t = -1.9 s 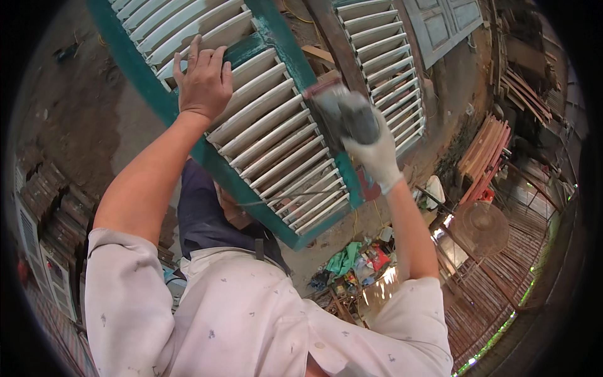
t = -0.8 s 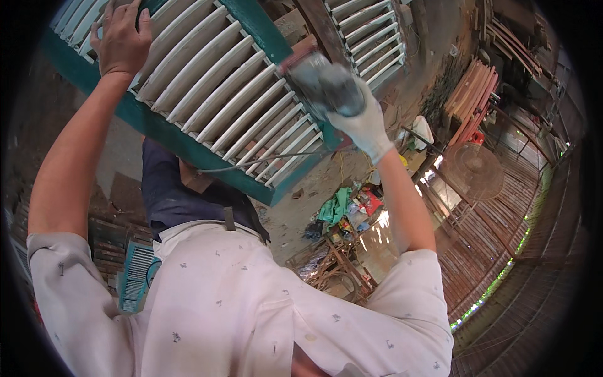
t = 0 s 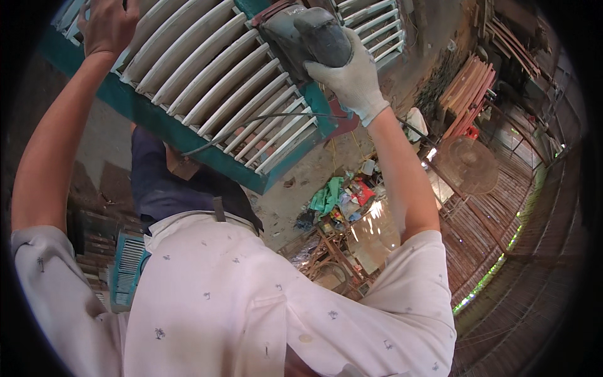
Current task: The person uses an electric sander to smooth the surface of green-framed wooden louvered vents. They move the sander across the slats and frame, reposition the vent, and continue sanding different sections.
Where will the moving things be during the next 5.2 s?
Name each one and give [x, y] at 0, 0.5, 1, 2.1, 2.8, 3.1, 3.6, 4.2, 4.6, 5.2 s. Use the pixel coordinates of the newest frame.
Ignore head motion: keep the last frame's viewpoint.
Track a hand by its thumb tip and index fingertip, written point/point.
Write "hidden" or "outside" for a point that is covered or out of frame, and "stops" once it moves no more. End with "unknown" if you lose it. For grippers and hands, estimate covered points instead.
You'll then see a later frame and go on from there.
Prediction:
grey electric sander: [309, 40] [344, 132] [314, 42] [331, 72] [322, 62] [346, 117] [292, 10] outside [332, 68] [293, 184]
left hand: outside outside outside outside outside outside outside outside outside [249, 8]/outside
right hand: [309, 69]/[329, 35] [346, 155]/[360, 131] [315, 69]/[335, 33] [336, 100]/[353, 66] [325, 91]/[344, 55] [347, 142]/[362, 116] [295, 38]/[319, 4] outside [334, 96]/[355, 71] [287, 204]/[309, 192]

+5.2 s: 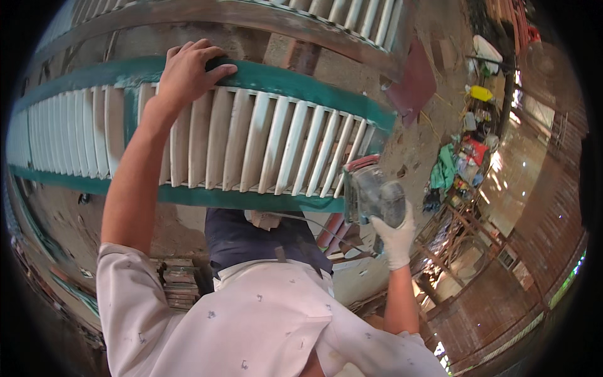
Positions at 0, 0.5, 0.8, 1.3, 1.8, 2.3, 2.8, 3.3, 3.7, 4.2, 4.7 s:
grey electric sander: [375, 195] [362, 193] [364, 186] [363, 182] [148, 201] [115, 162] [121, 148] [126, 42] [125, 183] [117, 156] [122, 137]
left hand: [229, 70]/[221, 55] [322, 96]/[279, 76] [317, 87]/[288, 50] [232, 164]/[213, 136] [150, 241]/[137, 216] [113, 202]/[105, 165] [121, 162]/[108, 123] [131, 45]/[128, 23] [132, 205]/[118, 160] [119, 180]/[111, 140] [119, 150]/[120, 113]
right hand: [374, 219]/[395, 196] [357, 218]/[379, 195] [356, 210]/[380, 185] [360, 203]/[380, 178] [148, 219]/[170, 183] [125, 160]/[133, 150] [111, 171]/[133, 149] [101, 78]/[137, 50] [120, 209]/[138, 192] [112, 195]/[135, 174] [128, 176]/[143, 138]

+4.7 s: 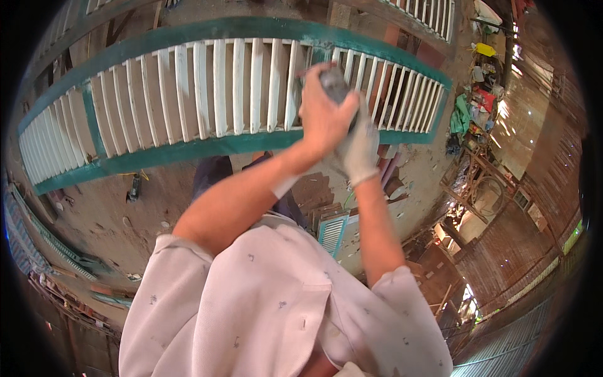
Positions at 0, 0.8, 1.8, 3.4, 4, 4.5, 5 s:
grey electric sander: [332, 89] [356, 80] [325, 106] [224, 14] [217, 20] [211, 26] [272, 11]
left hand: [355, 97]/[327, 69] [371, 60]/[341, 37] [347, 105]/[322, 76] [112, 150]/[102, 169] [114, 161]/[138, 164] [113, 166]/[131, 168] [112, 162]/[132, 165]
right hand: [329, 122]/[354, 91] [336, 97]/[360, 69] [312, 132]/[340, 105] [242, 24]/outside [98, 64]/[99, 33] [158, 34]/[150, 11] [295, 28]/outside

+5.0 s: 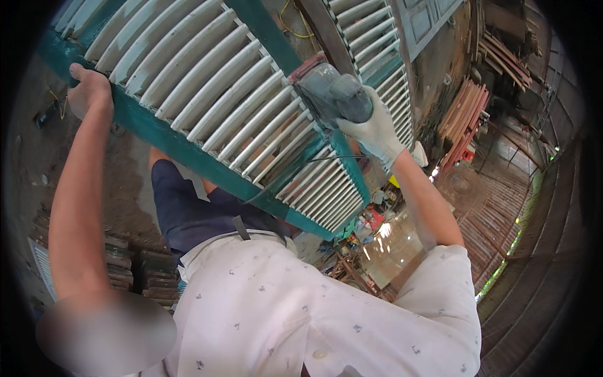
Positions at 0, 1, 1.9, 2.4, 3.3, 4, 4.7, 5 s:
grey electric sander: [334, 94] outside [341, 105] [303, 38] outside [326, 79] [321, 80] [306, 53]

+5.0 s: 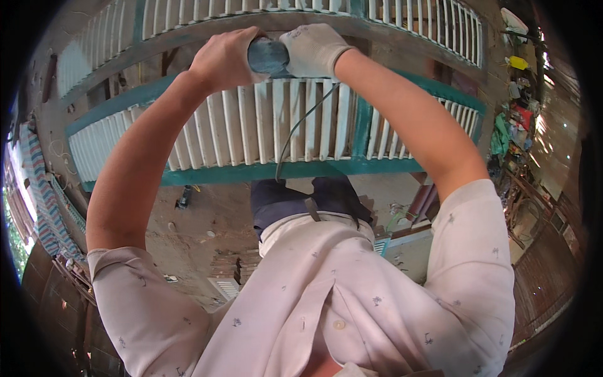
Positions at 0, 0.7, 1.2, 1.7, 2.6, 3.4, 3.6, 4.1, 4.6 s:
grey electric sander: [268, 57] [395, 60] [375, 65] [243, 65] hidden [207, 81] [265, 66] [363, 62] [365, 60]
left hand: [263, 71]/[266, 38] [388, 74]/[386, 43] [371, 75]/[370, 47] [241, 77]/[242, 47] [152, 96]/[144, 70] [190, 82]/[183, 50] [245, 70]/[239, 42] [345, 68]/[338, 46] [342, 66]/[343, 50]
right hand: [295, 57]/[294, 51] [400, 71]/[401, 63] [387, 72]/[390, 71] [272, 62]/[277, 58] [180, 68]/[190, 60] [219, 60]/[227, 53] [276, 56]/[285, 52] [369, 65]/[370, 59] [375, 66]/[376, 56]

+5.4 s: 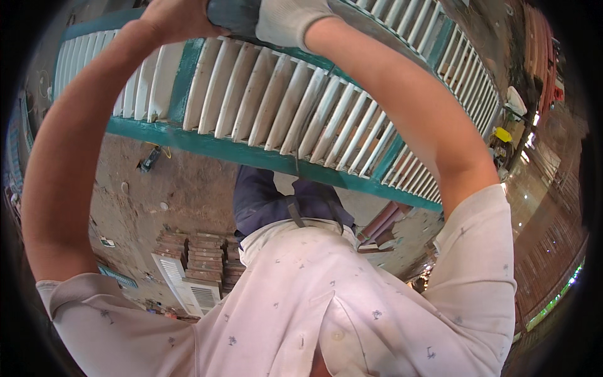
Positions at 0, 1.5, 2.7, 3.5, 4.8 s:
grey electric sander: [234, 15] [440, 113] [216, 10] [413, 206] [176, 130]
left hand: [226, 28]/outside [431, 114]/[437, 100] [207, 20]/outside [333, 70]/[315, 49] [189, 148]/[185, 103]
right hand: [264, 21]/[273, 16] [436, 118]/[438, 109] [250, 22]/[258, 15] [395, 221]/[393, 216] [166, 176]/[179, 166]

